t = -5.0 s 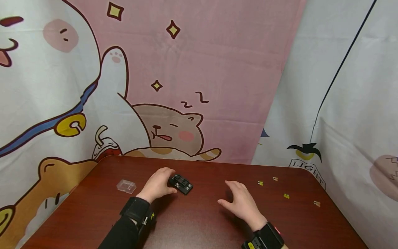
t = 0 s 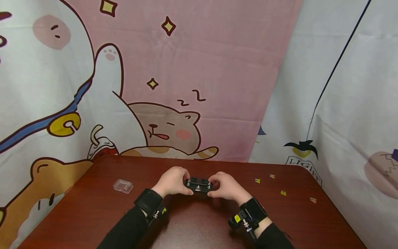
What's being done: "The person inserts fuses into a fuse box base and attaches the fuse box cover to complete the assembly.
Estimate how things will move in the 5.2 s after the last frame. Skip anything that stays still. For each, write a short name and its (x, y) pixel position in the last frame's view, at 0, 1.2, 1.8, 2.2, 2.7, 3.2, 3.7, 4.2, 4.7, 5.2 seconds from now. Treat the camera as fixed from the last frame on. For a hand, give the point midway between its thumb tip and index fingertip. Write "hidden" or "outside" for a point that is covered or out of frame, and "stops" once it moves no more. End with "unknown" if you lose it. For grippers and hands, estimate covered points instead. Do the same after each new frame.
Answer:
black fuse box base: (199, 185) (214, 199) stops
left hand: (190, 189) (204, 204) stops
right hand: (207, 191) (222, 204) (222, 205) (222, 206) (223, 200) (236, 195) (255, 196) (275, 193) (286, 194) (286, 195)

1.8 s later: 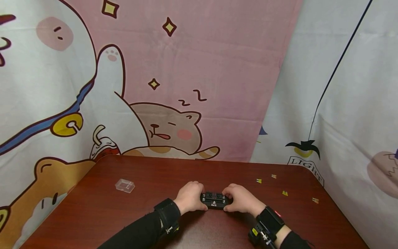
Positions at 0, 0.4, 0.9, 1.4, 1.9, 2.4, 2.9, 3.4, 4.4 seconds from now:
right hand: (223, 205) (223, 206) (224, 200) (237, 195) (256, 196) (276, 193) (287, 194) stops

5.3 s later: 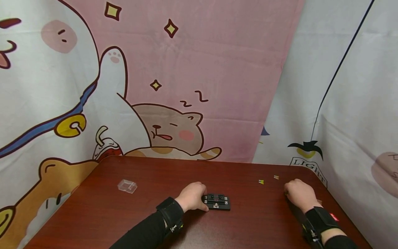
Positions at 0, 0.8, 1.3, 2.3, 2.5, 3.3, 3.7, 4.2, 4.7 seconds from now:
yellow blade fuse: hidden hidden hidden (252, 186) (246, 186) (227, 186) (218, 189) (213, 191) (211, 193)
right hand: (289, 197) (289, 195) (286, 194) (255, 188) (248, 188) (227, 189) (218, 191) (213, 193) (211, 194)

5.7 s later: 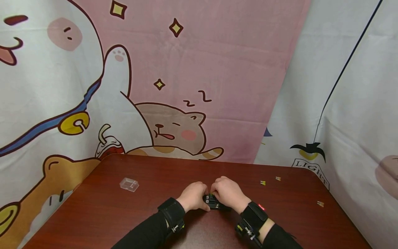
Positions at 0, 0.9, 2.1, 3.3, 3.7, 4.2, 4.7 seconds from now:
right hand: (212, 195) (212, 196) (212, 196) (245, 192) (262, 192) (283, 189) (299, 187)

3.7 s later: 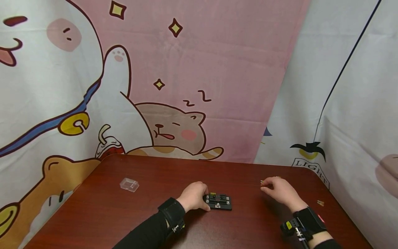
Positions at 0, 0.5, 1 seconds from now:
right hand: (262, 191) (283, 189) (299, 187)

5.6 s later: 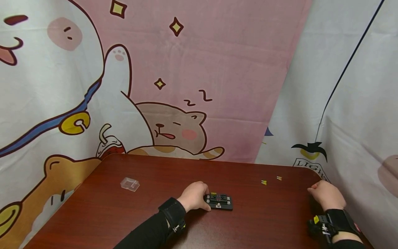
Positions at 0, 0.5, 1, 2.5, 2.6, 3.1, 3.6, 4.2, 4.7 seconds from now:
pale orange blade fuse: hidden hidden hidden hidden hidden (226, 191) (218, 195) (213, 197) hidden
right hand: (313, 195) (299, 188) (284, 187) (242, 187) (240, 188) (227, 193) (219, 196) (214, 198) (212, 200)

